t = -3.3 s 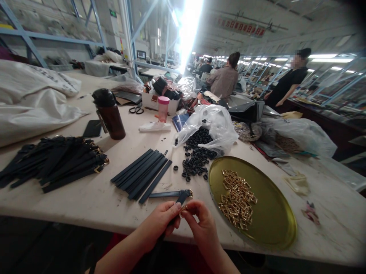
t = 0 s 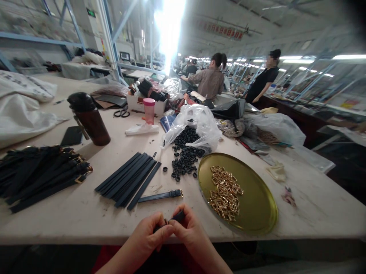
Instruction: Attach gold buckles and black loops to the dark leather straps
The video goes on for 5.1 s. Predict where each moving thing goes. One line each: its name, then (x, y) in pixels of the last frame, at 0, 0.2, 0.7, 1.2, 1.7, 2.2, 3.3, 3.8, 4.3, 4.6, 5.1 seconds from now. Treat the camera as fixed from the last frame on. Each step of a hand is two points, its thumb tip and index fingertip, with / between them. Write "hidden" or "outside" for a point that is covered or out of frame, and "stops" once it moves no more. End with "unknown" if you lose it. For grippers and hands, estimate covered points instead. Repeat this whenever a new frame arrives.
dark leather strap: (172, 221) (175, 212) (168, 212) (163, 208) (161, 217) (163, 217) (164, 220) (167, 223) (166, 225) (162, 227) (163, 227)
black loop: hidden hidden hidden (174, 200) (171, 213) (172, 217) (168, 219) (174, 222) (169, 224) hidden hidden
left hand: (175, 225)/(163, 234) (176, 218)/(171, 211) (174, 208)/(169, 215) (168, 205)/(166, 213) (165, 218)/(170, 210) (167, 216)/(163, 215) (169, 219)/(167, 220) (167, 223)/(167, 222) (170, 225)/(169, 224) (167, 231)/(169, 224) (166, 231)/(171, 221)
right hand: (170, 222)/(175, 220) (176, 210)/(174, 212) (193, 176)/(192, 178) (176, 196)/(176, 202) (172, 207)/(173, 208) (176, 209)/(174, 214) (170, 211)/(179, 216) (166, 226)/(172, 223) (170, 215)/(174, 219) (170, 219)/(171, 222) (172, 225)/(170, 227)

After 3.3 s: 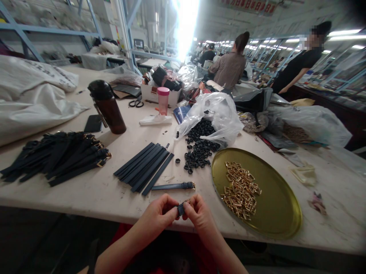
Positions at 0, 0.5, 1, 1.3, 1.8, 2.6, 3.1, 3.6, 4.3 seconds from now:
dark leather strap: (177, 209) (180, 213) (179, 214) (175, 215) (175, 215) (177, 225) (179, 225) (178, 224) (184, 210)
left hand: (183, 209)/(179, 210) (180, 213)/(179, 212) (183, 215)/(182, 214) (180, 220)/(181, 214) (179, 220)/(183, 211) (176, 229)/(186, 214) (181, 223)/(185, 218) (181, 230)/(179, 237) (182, 211)/(179, 221)
right hand: (183, 201)/(191, 207) (179, 215)/(185, 213) (183, 205)/(186, 209) (182, 208)/(183, 212) (184, 215)/(182, 216) (184, 222)/(182, 217) (186, 220)/(183, 221) (186, 219)/(184, 219) (189, 206)/(183, 201)

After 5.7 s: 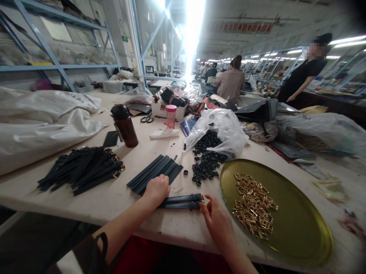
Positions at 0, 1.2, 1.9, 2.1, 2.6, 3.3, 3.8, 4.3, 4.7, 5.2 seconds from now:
dark leather strap: (170, 178) (175, 226) (171, 217) (181, 209) (184, 205) (183, 210) (183, 222) (182, 234) (192, 209) (192, 214)
black loop: hidden hidden (200, 187) (199, 189) (201, 193) (193, 204) (194, 219) (186, 236) (187, 212) hidden
left hand: (168, 186)/(166, 185) (187, 217)/(193, 218) (182, 209)/(188, 206) (185, 211)/(190, 210) (184, 208)/(183, 219) (184, 213)/(184, 224) (181, 225)/(180, 234) (174, 232)/(173, 238) (187, 218)/(189, 201) (193, 219)/(193, 226)
right hand: (203, 204)/(206, 197) (195, 191)/(194, 189) (200, 187)/(198, 182) (202, 187)/(200, 187) (204, 192)/(203, 192) (194, 208)/(194, 203) (194, 224)/(193, 221) (191, 241)/(189, 237) (193, 210)/(191, 207) (209, 202)/(209, 204)

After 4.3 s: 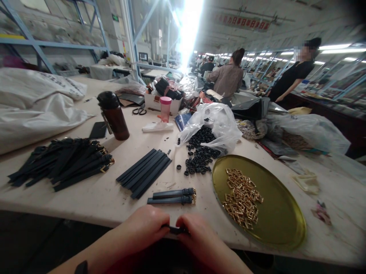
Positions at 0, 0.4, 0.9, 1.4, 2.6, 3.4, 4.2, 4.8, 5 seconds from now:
dark leather strap: (173, 230) (183, 205) (182, 210) (178, 219) (169, 211) (166, 204) (172, 216) (179, 211) (180, 212)
black loop: (177, 230) (179, 207) hidden hidden hidden hidden hidden hidden hidden
gold buckle: hidden hidden hidden hidden (185, 200) (177, 210) (187, 205) (176, 212) (176, 216)
left hand: (165, 228)/(164, 233) (179, 213)/(181, 196) (185, 214)/(185, 220) (183, 222)/(182, 230) (174, 213)/(174, 221) (177, 203)/(176, 209) (174, 219)/(176, 228) (179, 217)/(177, 226) (181, 218)/(178, 227)
right hand: (182, 235)/(179, 231) (185, 205)/(183, 202) (201, 196)/(201, 199) (232, 181)/(229, 183) (188, 200)/(188, 196) (177, 217)/(178, 204) (189, 204)/(188, 199) (182, 212)/(180, 215) (185, 209)/(179, 214)

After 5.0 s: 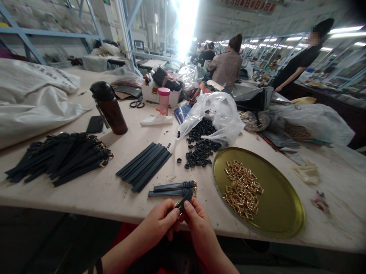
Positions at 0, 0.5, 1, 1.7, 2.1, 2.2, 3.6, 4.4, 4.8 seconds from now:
dark leather strap: (181, 205) (182, 207) (183, 206) (180, 206) (179, 209) (179, 210) (176, 193) (177, 201) (176, 204)
black loop: hidden hidden hidden hidden hidden hidden (189, 190) (187, 194) (182, 200)
left hand: (182, 210)/(180, 218) (183, 208)/(180, 218) (182, 209)/(177, 220) (185, 209)/(188, 209) (183, 211)/(186, 210) (183, 211)/(186, 210) (179, 195)/(180, 197) (179, 203)/(181, 209) (180, 206)/(183, 203)
right hand: (186, 201)/(180, 206) (186, 203)/(183, 209) (182, 208)/(183, 209) (221, 178)/(218, 181) (221, 176)/(221, 179) (221, 174)/(221, 177) (190, 187)/(189, 190) (189, 195)/(189, 193) (184, 200)/(185, 198)

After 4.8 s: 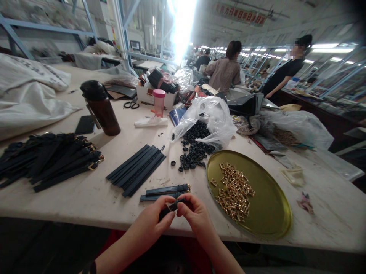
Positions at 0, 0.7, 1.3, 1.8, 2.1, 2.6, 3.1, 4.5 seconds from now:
dark leather strap: (169, 209) (164, 218) (165, 216) (164, 222) (168, 221) (166, 233) (168, 231) (170, 204)
gold buckle: (169, 207) (168, 215) (177, 206) hidden hidden hidden hidden (182, 203)
black loop: (175, 205) (171, 219) (172, 215) (170, 221) (172, 219) hidden hidden hidden
dark leather strap: hidden (146, 175) (146, 175) (146, 175) (146, 175) (146, 175) (146, 175) (150, 212)
left hand: (172, 211)/(176, 207) (168, 216)/(166, 210) (172, 219)/(170, 220) (171, 227)/(169, 224) (171, 224)/(168, 224) (169, 237)/(170, 231) (166, 232)/(172, 219) (159, 206)/(167, 193)
right hand: (177, 205)/(178, 202) (171, 216)/(168, 219) (174, 206)/(179, 213) (172, 215)/(177, 215) (173, 215)/(176, 217) (170, 228)/(172, 231) (176, 227)/(171, 223) (181, 173)/(177, 171)

